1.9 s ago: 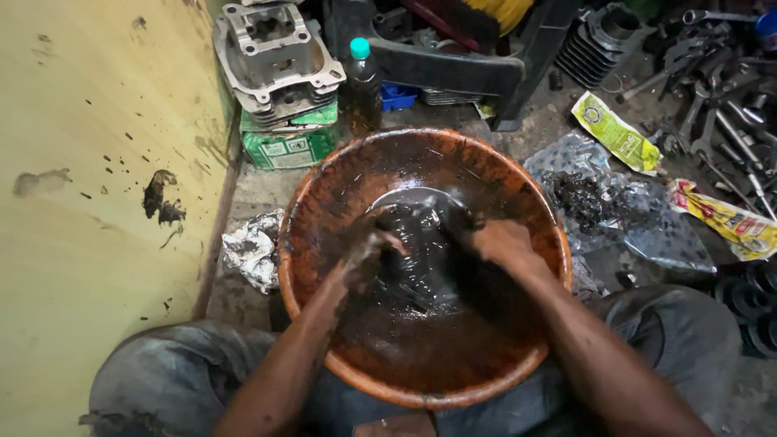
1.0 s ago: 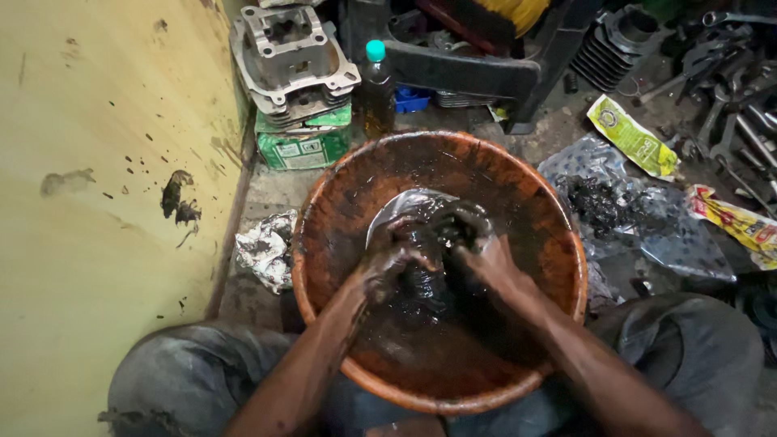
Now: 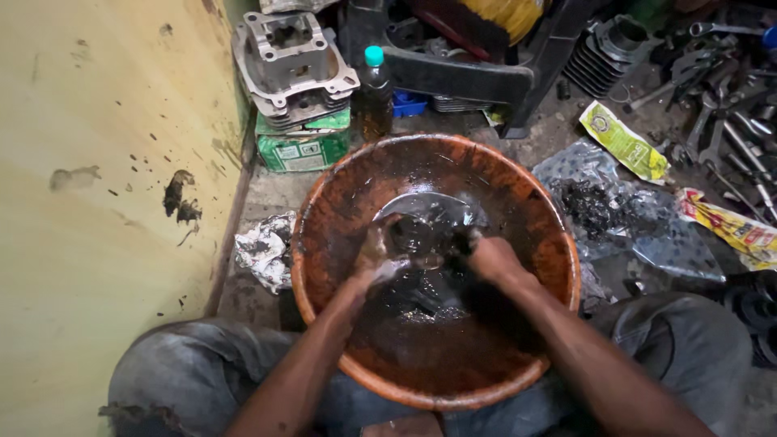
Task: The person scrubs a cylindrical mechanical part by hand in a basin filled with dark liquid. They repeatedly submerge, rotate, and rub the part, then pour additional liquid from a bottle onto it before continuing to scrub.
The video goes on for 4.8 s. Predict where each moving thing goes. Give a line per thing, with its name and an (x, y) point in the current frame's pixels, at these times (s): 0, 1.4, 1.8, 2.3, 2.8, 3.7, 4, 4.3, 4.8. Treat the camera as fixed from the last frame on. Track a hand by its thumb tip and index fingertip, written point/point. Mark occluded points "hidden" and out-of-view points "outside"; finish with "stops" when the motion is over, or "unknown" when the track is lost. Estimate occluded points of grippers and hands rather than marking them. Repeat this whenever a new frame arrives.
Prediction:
black ribbed cylindrical part: (410, 239) (405, 245) (406, 252) (412, 242) (418, 246) (405, 242) (406, 246) (405, 248) (400, 251)
left hand: (417, 255)/(407, 220) (412, 246)/(406, 226) (410, 257)/(407, 227) (413, 266)/(407, 223) (424, 281)/(397, 232) (420, 246)/(404, 229) (409, 228)/(406, 233) (402, 226)/(411, 231) (397, 222)/(400, 225)
right hand: (460, 248)/(466, 246) (419, 262)/(408, 239) (471, 257)/(455, 227) (466, 258)/(461, 217) (442, 255)/(434, 222) (468, 238)/(476, 231) (462, 249)/(468, 242) (442, 262)/(433, 223) (441, 280)/(424, 248)

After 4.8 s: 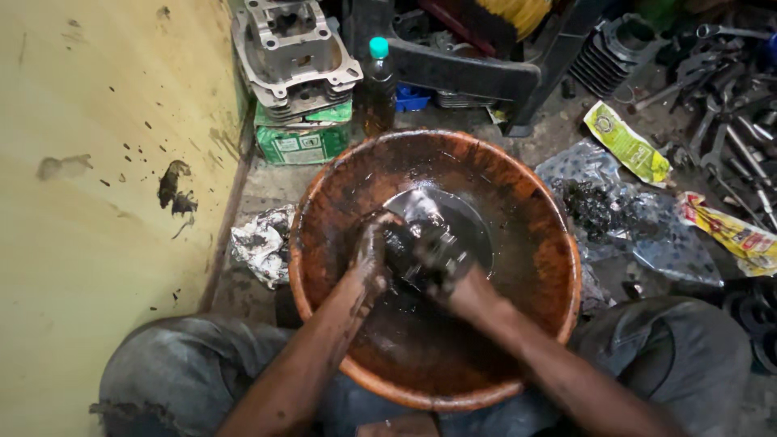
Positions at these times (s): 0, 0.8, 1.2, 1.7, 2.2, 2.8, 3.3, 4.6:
black ribbed cylindrical part: (399, 246) (403, 239) (400, 238) (392, 232) (406, 236) (401, 235) (391, 225) (397, 227)
left hand: (397, 217)/(400, 220) (405, 216)/(413, 220) (399, 218)/(409, 225) (384, 201)/(397, 206) (398, 206)/(415, 208) (392, 198)/(413, 205) (374, 193)/(397, 200) (378, 205)/(402, 206)
right hand: (440, 276)/(424, 244) (441, 269)/(430, 231) (439, 270)/(431, 231) (455, 249)/(461, 250) (438, 278)/(432, 266) (422, 273)/(405, 253) (465, 253)/(474, 254) (442, 266)/(445, 263)

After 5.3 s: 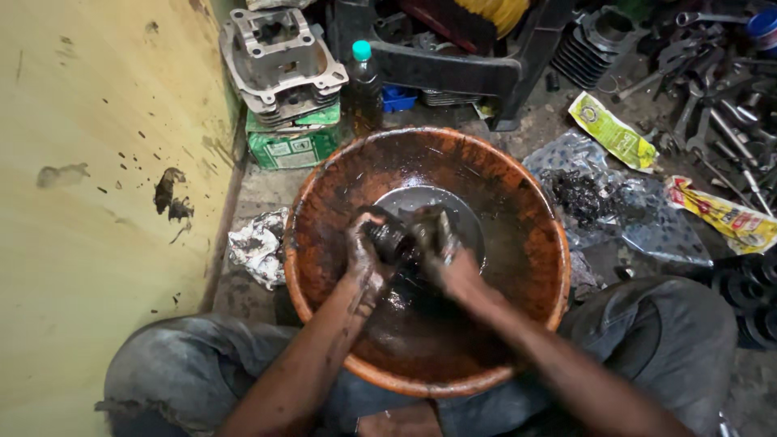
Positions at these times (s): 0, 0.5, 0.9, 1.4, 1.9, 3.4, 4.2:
left hand: (377, 217)/(388, 212) (376, 215)/(390, 216) (379, 216)/(388, 219) (374, 211)/(386, 216) (367, 192)/(392, 202) (401, 210)/(398, 197) (389, 216)/(400, 210)
right hand: (431, 258)/(434, 250) (417, 259)/(420, 259) (404, 255)/(426, 212) (405, 271)/(391, 249) (474, 235)/(479, 237) (469, 244)/(478, 244) (420, 239)/(421, 228)

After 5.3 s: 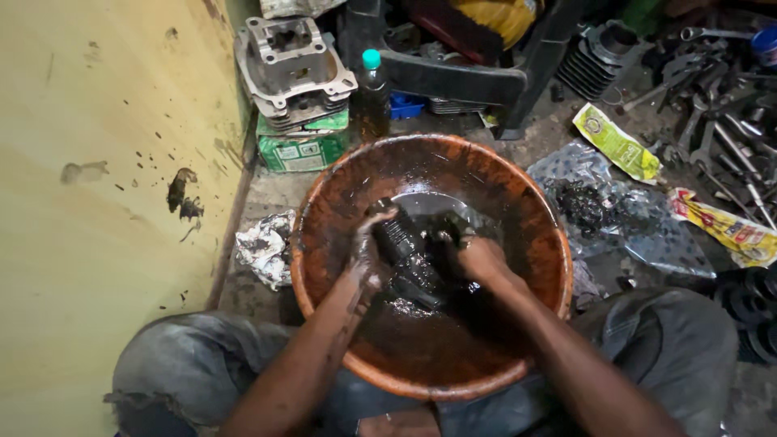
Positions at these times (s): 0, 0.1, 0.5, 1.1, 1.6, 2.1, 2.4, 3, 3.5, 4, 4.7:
left hand: (391, 211)/(398, 210) (405, 212)/(412, 215) (407, 220)/(414, 218) (404, 225)/(410, 225) (406, 217)/(415, 224) (386, 206)/(398, 206) (406, 211)/(418, 212) (411, 225)/(421, 226) (401, 219)/(415, 219) (397, 220)/(408, 220) (418, 215)/(424, 213)
right hand: (443, 246)/(454, 243) (444, 250)/(444, 239) (448, 262)/(432, 234) (444, 269)/(434, 240) (464, 256)/(466, 237) (455, 249)/(462, 241) (434, 253)/(421, 224) (440, 254)/(426, 226) (446, 248)/(431, 220) (441, 244)/(428, 217) (471, 232)/(479, 233)

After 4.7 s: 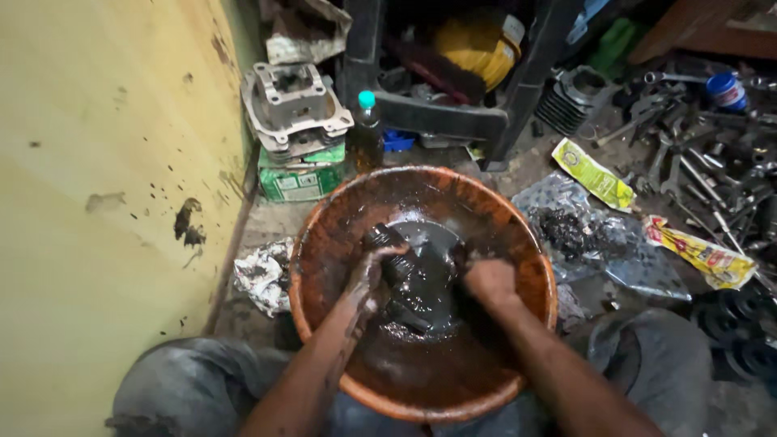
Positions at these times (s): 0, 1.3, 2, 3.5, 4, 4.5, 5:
black ribbed cylindrical part: (390, 254) (391, 257) (406, 255) (398, 226) (477, 155) (493, 167) (515, 178)
left hand: (407, 246)/(413, 244) (373, 234)/(389, 228) (391, 227)/(407, 231) (400, 238)/(380, 188) (462, 164)/(445, 127) (493, 165)/(490, 141) (499, 164)/(500, 138)
right hand: (460, 260)/(468, 261) (471, 284)/(463, 256) (454, 249)/(449, 245) (427, 279)/(411, 267) (521, 212)/(504, 203) (524, 207)/(524, 207) (561, 203)/(565, 202)

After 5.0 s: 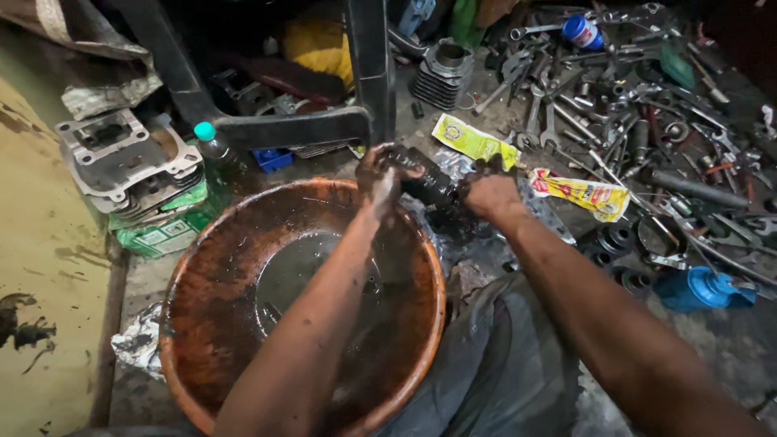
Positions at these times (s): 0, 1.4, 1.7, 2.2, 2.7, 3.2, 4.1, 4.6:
black ribbed cylindrical part: (421, 177) (342, 235) (325, 240) (320, 270) (333, 274) (334, 276) (337, 271) (291, 256)
left hand: (401, 168)/(395, 144) (317, 208)/(325, 210) (293, 220)/(315, 217) (289, 252)/(308, 246) (313, 256)/(333, 255) (318, 249)/(338, 252) (325, 241)/(341, 244) (255, 234)/(263, 227)
right hand: (470, 189)/(474, 187) (486, 182)/(489, 179) (439, 181)/(415, 189) (389, 306)/(379, 295) (371, 271)/(335, 281) (390, 256)/(387, 251) (344, 309)/(331, 300) (350, 281)/(313, 272)

